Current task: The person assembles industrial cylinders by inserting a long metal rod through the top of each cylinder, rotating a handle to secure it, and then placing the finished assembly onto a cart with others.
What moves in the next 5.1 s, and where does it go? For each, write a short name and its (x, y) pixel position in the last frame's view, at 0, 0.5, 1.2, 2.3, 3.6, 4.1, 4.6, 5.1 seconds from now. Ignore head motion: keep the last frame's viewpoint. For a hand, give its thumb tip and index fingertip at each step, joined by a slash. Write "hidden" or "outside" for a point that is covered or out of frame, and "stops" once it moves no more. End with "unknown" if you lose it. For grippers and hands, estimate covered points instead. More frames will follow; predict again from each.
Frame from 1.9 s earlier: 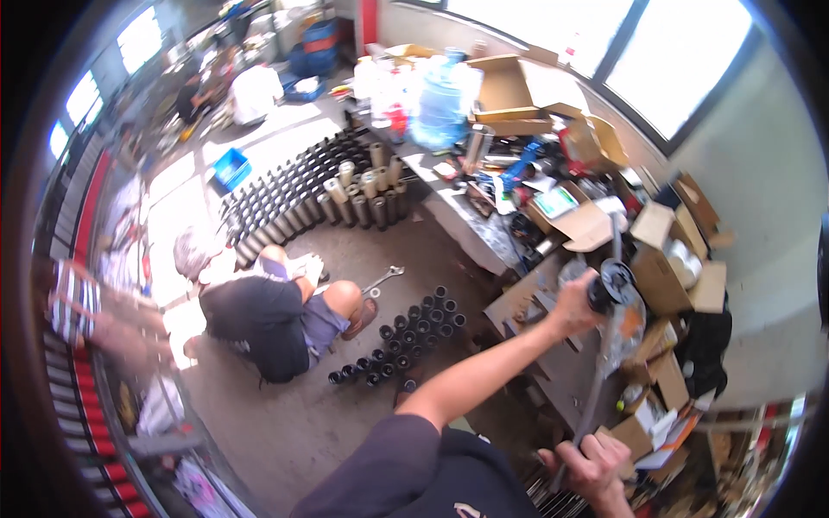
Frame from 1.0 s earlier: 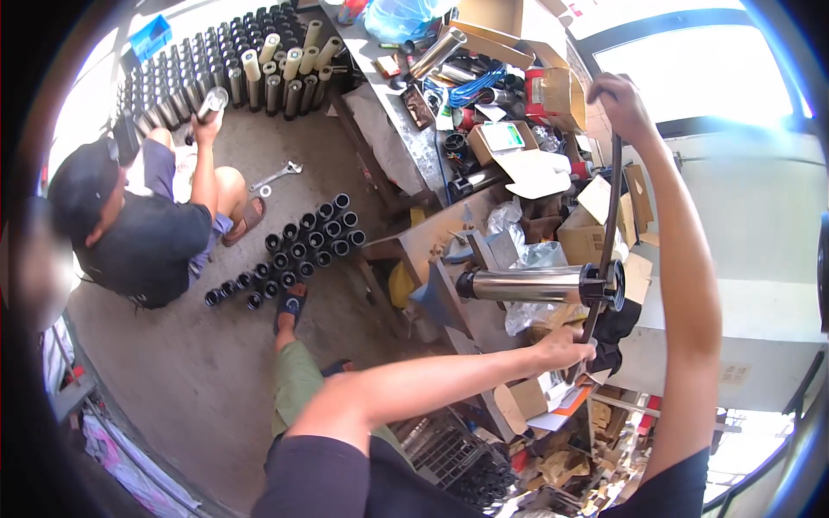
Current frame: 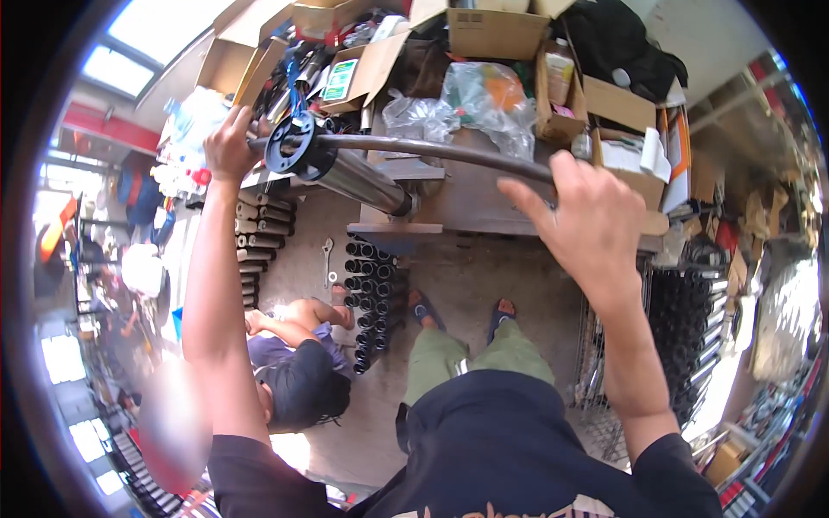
long metal rod: (408, 146) (388, 173) (337, 197) (217, 95) (343, 192) (337, 122) (259, 109) (368, 55)
steel cylinder with black end caps: (352, 177) (352, 177) (352, 177) (362, 157) (368, 161) stops
left hand: (263, 116)/(251, 119) (271, 74)/(260, 102) (351, 169)/(351, 121) (386, 160)/(370, 141) (321, 212)/(343, 194) (315, 238)/(303, 222) (240, 211)/(226, 217) (268, 112)/(250, 112)
right hand: (507, 184)/(563, 188) (470, 237)/(513, 254) (343, 320)/(348, 332) (559, 264)/(584, 278) (286, 338)/(288, 344) (400, 13)/(396, 11) (393, 29)/(392, 22) (503, 90)/(516, 70)

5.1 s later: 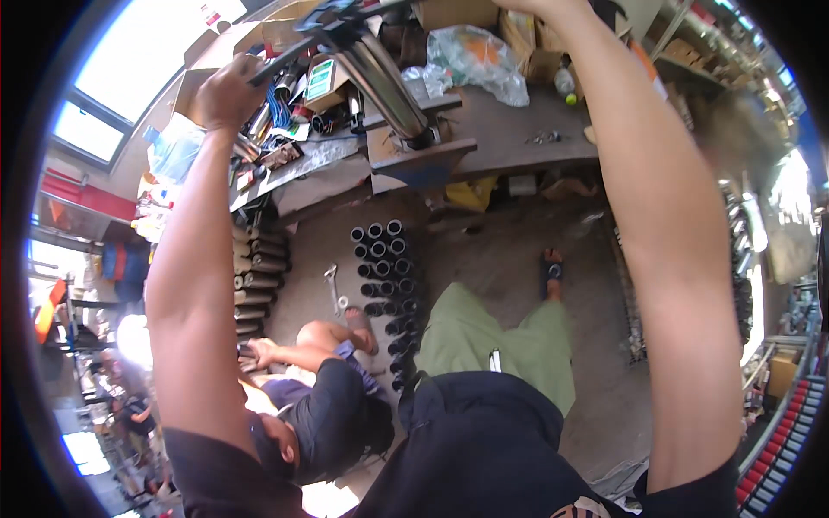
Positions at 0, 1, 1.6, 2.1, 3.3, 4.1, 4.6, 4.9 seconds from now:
long metal rod: (356, 18) (377, 3) outside (630, 46) (575, 60) (581, 95) (608, 32) outside
steel cylinder with black end caps: (380, 80) (380, 80) (350, 105) (401, 181) (445, 59) (457, 145) (451, 148) (426, 152)
left hand: (268, 65)/(247, 69) (296, 40)/(274, 41) (366, 135)/(367, 99) (414, 185)/(392, 200) (383, 47)/(492, 49) (403, 115)/(476, 114) (421, 127)/(466, 126) (395, 135)/(422, 120)
right hand: outside (525, 14)/outside (553, 3)/outside (606, 215)/(612, 229) (583, 271)/(587, 273) (556, 217)/(556, 224) (585, 204)/(595, 223) (605, 166)/(621, 180)

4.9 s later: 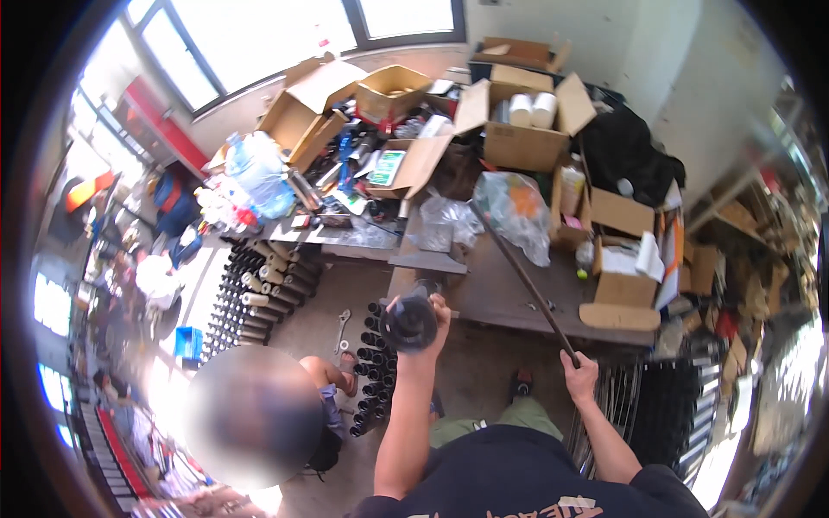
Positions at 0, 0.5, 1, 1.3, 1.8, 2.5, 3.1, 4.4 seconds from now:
long metal rod: (528, 282) (480, 215) (494, 212) (496, 209) (490, 222) (509, 204) (536, 225) (512, 299)
steel cylinder with black end caps: (414, 315) (396, 253) (406, 242) (408, 244) (395, 252) (398, 230) (409, 269) (405, 303)
left hand: (397, 297)/(418, 295) (378, 235)/(406, 242) (394, 244)/(425, 272) (391, 244)/(423, 275) (388, 246)/(418, 265) (412, 264)/(428, 270) (393, 257)/(412, 247) (353, 319)/(406, 280)
right hand: (565, 352)/(575, 367) (577, 205)/(585, 211) (595, 200)/(601, 212) (598, 198)/(607, 209) (588, 207)/(595, 221) (606, 201)/(614, 212) (616, 235)/(621, 244) (539, 348)/(538, 357)

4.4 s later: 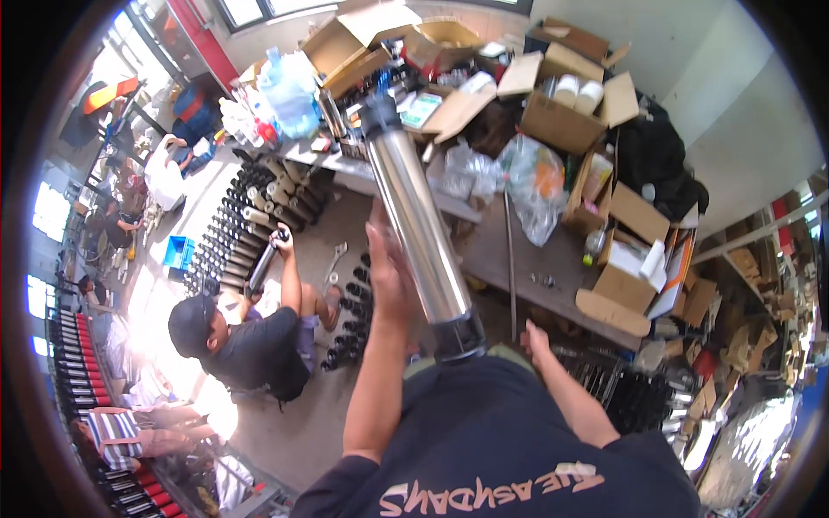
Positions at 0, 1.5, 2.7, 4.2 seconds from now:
steel cylinder with black end caps: (417, 227) (596, 343) (547, 397) hidden
left hand: (362, 226)/(425, 201) (592, 356)/(590, 346) (530, 381)/(524, 380) (374, 355)/(359, 354)
right hand: (526, 321)/(523, 331) (563, 391)/(576, 369) (534, 434)/(530, 434) (527, 305)/(534, 302)

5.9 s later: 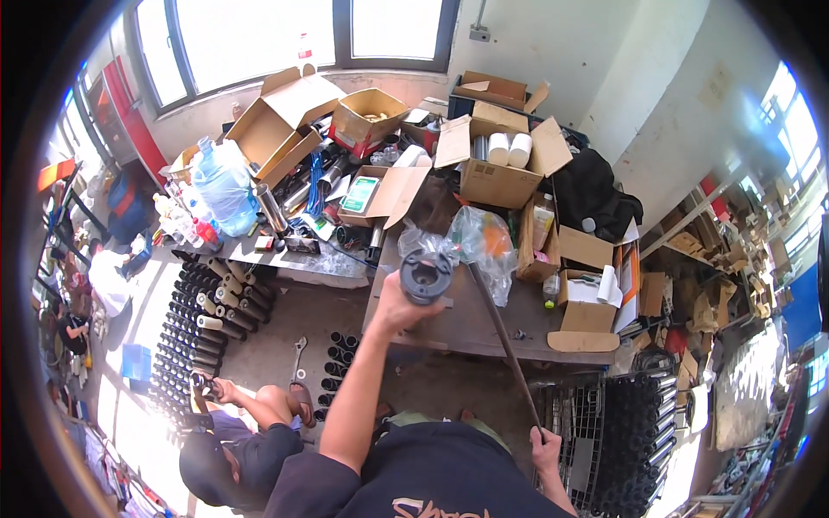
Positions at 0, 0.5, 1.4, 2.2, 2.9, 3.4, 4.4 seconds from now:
long metal rod: (508, 347) (365, 322) (401, 327) (359, 250) (402, 255) (407, 271) (571, 326)
steel cylinder with black end caps: (422, 291) (392, 284) (400, 305) (387, 296) (387, 296) (387, 296) (374, 316)
left hand: (443, 306)/(432, 272) (418, 277)/(408, 245) (436, 281)/(407, 273) (349, 345)/(335, 351) (300, 241)/(294, 250) (325, 217)/(316, 225) (357, 343)/(356, 293)
right hand: (534, 429)/(536, 442) (488, 439)/(485, 423) (569, 343)/(586, 359) (397, 185)/(402, 173) (516, 257)/(526, 255) (529, 301)/(540, 308) (571, 382)/(576, 389)

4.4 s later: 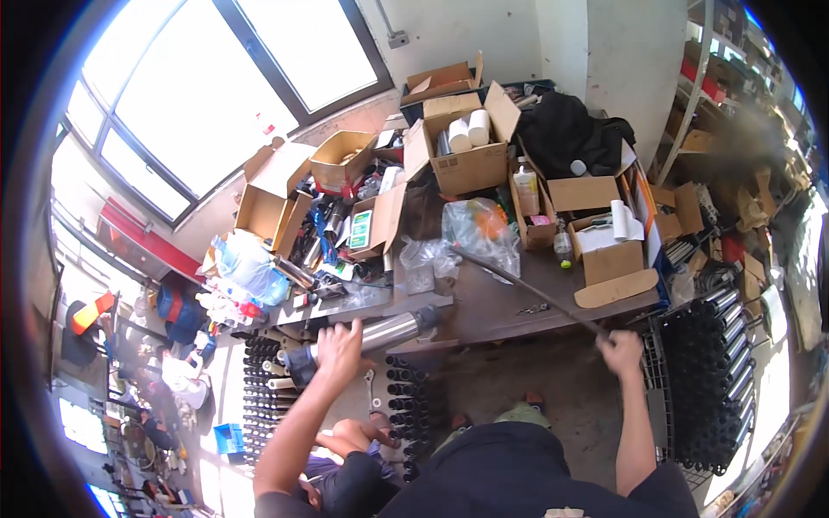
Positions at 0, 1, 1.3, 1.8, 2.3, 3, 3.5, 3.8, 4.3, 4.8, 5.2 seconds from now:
long metal rod: (538, 293) (467, 339) (467, 339) (467, 339) (460, 353) (500, 367) (405, 335) (405, 279) (415, 266) (421, 265) (424, 268)
steel cylinder with black end caps: (369, 339) (386, 361) (386, 356) (409, 354) (399, 365) (418, 376) (387, 316) (378, 307) (377, 311) stops
left hand: (370, 365)/(354, 325) (359, 354)/(409, 358) (364, 357)/(415, 352) (381, 336)/(433, 344) (377, 349)/(417, 353) (398, 361)/(432, 363) (370, 300)/(395, 299) (371, 287)/(385, 292) (365, 297)/(393, 302) (366, 306)/(395, 312) (365, 304)/(399, 316)
right hand: (600, 340)/(610, 346) (560, 398)/(560, 403) (555, 415)/(554, 421) (538, 391)/(541, 388) (513, 351)/(516, 362) (567, 405)/(575, 419) (558, 352)/(572, 358) (553, 254)/(568, 255) (530, 212)/(552, 220) (542, 212)/(555, 222) (548, 217)/(560, 228)

